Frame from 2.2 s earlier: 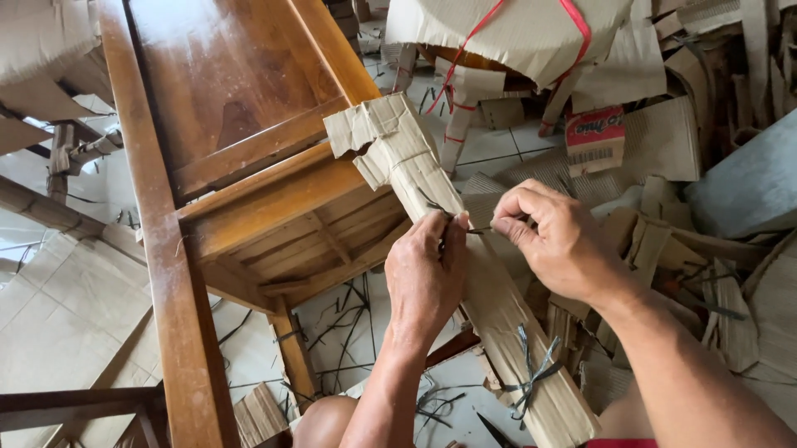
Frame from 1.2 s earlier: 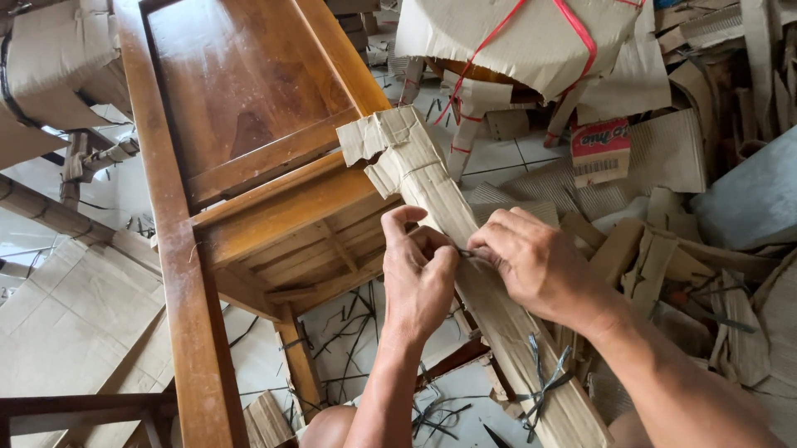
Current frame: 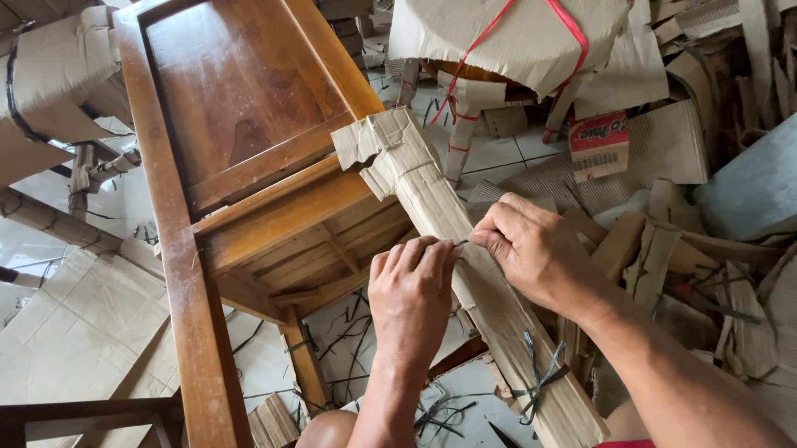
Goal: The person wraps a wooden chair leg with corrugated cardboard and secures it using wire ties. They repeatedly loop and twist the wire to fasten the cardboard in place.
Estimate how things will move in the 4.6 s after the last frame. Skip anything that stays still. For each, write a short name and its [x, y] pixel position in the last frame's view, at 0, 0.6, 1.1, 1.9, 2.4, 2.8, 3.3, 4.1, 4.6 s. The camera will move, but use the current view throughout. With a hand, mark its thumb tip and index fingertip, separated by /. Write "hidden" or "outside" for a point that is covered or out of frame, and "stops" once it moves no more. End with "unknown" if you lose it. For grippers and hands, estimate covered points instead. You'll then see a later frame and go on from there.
dark wire tie: [461, 245] [464, 244] [456, 246] [458, 237] [454, 243] [458, 245] [469, 238] [466, 234] [454, 228]
left hand: [454, 249]/[450, 251] [432, 246]/[444, 263] [411, 238]/[420, 249] [405, 223]/[418, 246] [417, 226]/[433, 252] [418, 234]/[425, 255] [422, 212]/[433, 233] [464, 240]/[463, 246] [450, 229]/[452, 242]
right hand: [472, 233]/[487, 244] [496, 192]/[501, 227] [500, 186]/[498, 220] [503, 162]/[495, 193] [510, 160]/[506, 202] [522, 163]/[526, 192] [538, 163]/[533, 197] [487, 177]/[462, 202] [458, 233]/[454, 233]

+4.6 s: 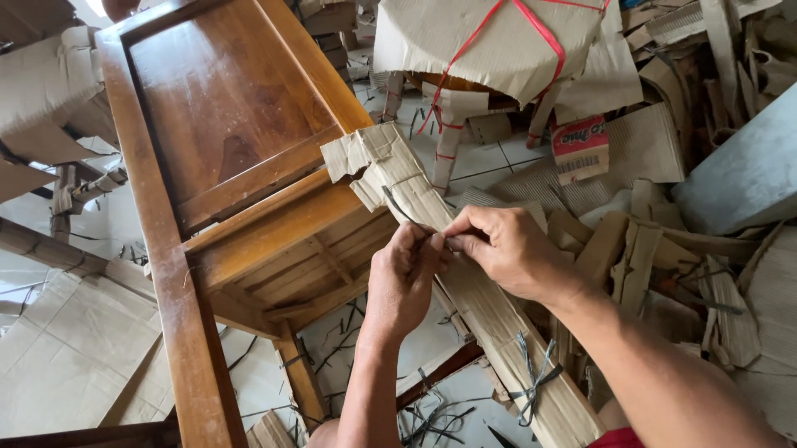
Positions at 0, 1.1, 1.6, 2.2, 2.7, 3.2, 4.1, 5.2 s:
dark wire tie: [442, 236] [443, 245] [441, 246] [440, 241] [444, 240] [447, 242] [450, 247] [441, 253]
left hand: [438, 238]/[441, 250] [445, 259]/[407, 217] [437, 261]/[403, 219] [434, 251]/[436, 246] [444, 252]/[442, 249] [444, 256]/[443, 264] [433, 254]/[438, 264] [427, 205]/[401, 206]
right hand: [447, 241]/[443, 241] [449, 239]/[438, 239] [444, 244]/[441, 246] [444, 238]/[449, 250] [444, 235]/[449, 246] [447, 230]/[458, 240] [455, 211]/[456, 240] [435, 210]/[431, 190]

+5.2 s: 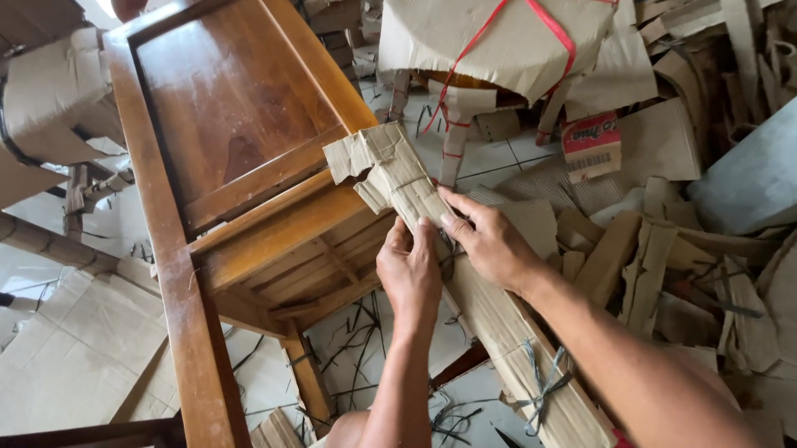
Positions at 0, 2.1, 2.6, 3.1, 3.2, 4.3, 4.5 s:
dark wire tie: hidden outside outside outside outside [447, 195] [430, 191]
left hand: [433, 209]/[408, 209] outside outside outside outside [410, 225]/[408, 231] [386, 221]/[385, 225]

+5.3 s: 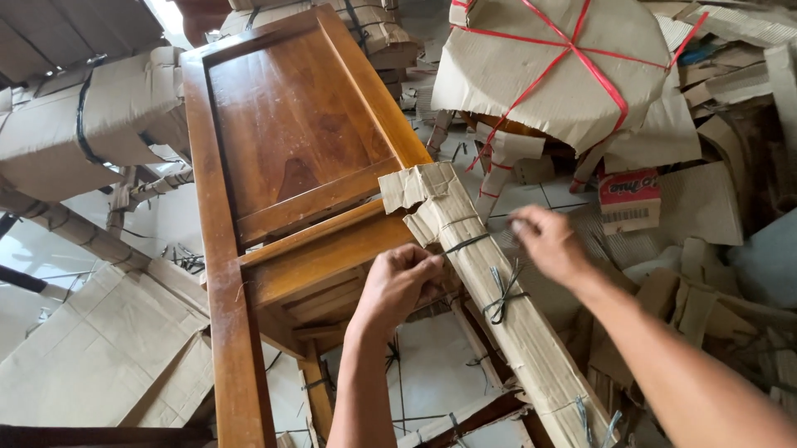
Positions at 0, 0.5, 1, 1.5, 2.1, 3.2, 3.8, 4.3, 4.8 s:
dark wire tie: [466, 244] [461, 243] [472, 221] [471, 219] [460, 228] [465, 231] [468, 234] [475, 230] [469, 235]
left hand: [439, 262]/[438, 268] [458, 237]/[455, 248] [419, 225]/[416, 215] [462, 228]/[464, 232] [467, 237]/[475, 257] [451, 238]/[459, 233] [467, 238]/[469, 245] [470, 243]/[475, 245] [468, 246]/[469, 245]
right hand: [511, 229]/[504, 225] [456, 256]/[459, 257] [462, 219]/[469, 246] [490, 211]/[489, 220] [476, 217]/[467, 208] [484, 231]/[469, 227] [476, 239]/[471, 237] [483, 231]/[468, 208] [472, 230]/[460, 220]

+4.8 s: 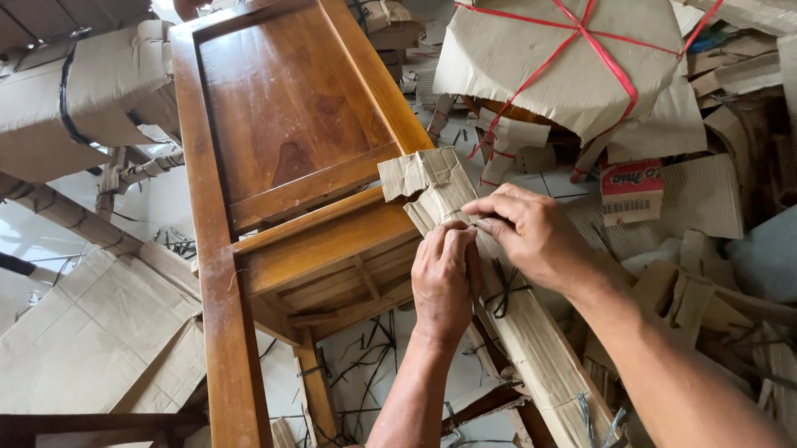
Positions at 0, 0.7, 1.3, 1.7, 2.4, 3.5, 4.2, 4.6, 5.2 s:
dark wire tie: [473, 225] [474, 230] [472, 231] [460, 238] [477, 234] [471, 222] [467, 215] stops
left hand: [472, 237]/[473, 236] [448, 243]/[446, 258] [451, 228]/[448, 240] [430, 233]/[437, 244] [435, 218]/[442, 231] [450, 231]/[453, 232] [466, 221]/[465, 243] [462, 221]/[468, 237] [466, 221]/[458, 212]
right hand: [476, 220]/[463, 209] [503, 197]/[503, 225] [527, 182]/[522, 200] [493, 198]/[492, 228] [530, 171]/[531, 190] [526, 165]/[527, 181] [507, 134]/[506, 115] [471, 227]/[468, 219] [471, 230]/[475, 231]

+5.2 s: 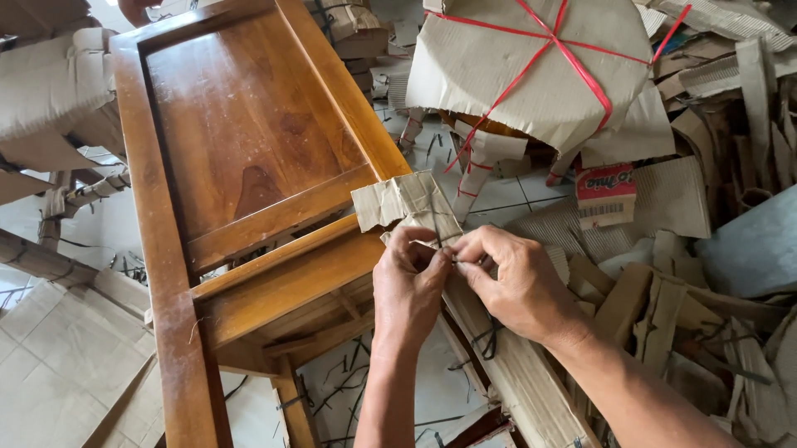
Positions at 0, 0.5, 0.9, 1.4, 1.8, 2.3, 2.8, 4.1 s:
dark wire tie: [443, 249] [437, 248] [439, 251] [442, 255] [445, 256] [445, 255] [450, 257] [457, 266]
left hand: [448, 253]/[439, 242] [432, 259]/[421, 236] [437, 275]/[421, 243] [433, 273]/[425, 245] [438, 265]/[442, 263] [448, 263]/[443, 260] [439, 270]/[438, 267] [436, 258]/[443, 281]
right hand: [454, 265]/[458, 266] [449, 258]/[443, 251] [451, 262]/[444, 253] [452, 252]/[451, 254] [453, 250]/[450, 260] [454, 246]/[449, 254] [454, 245]/[455, 254] [473, 221]/[476, 243]

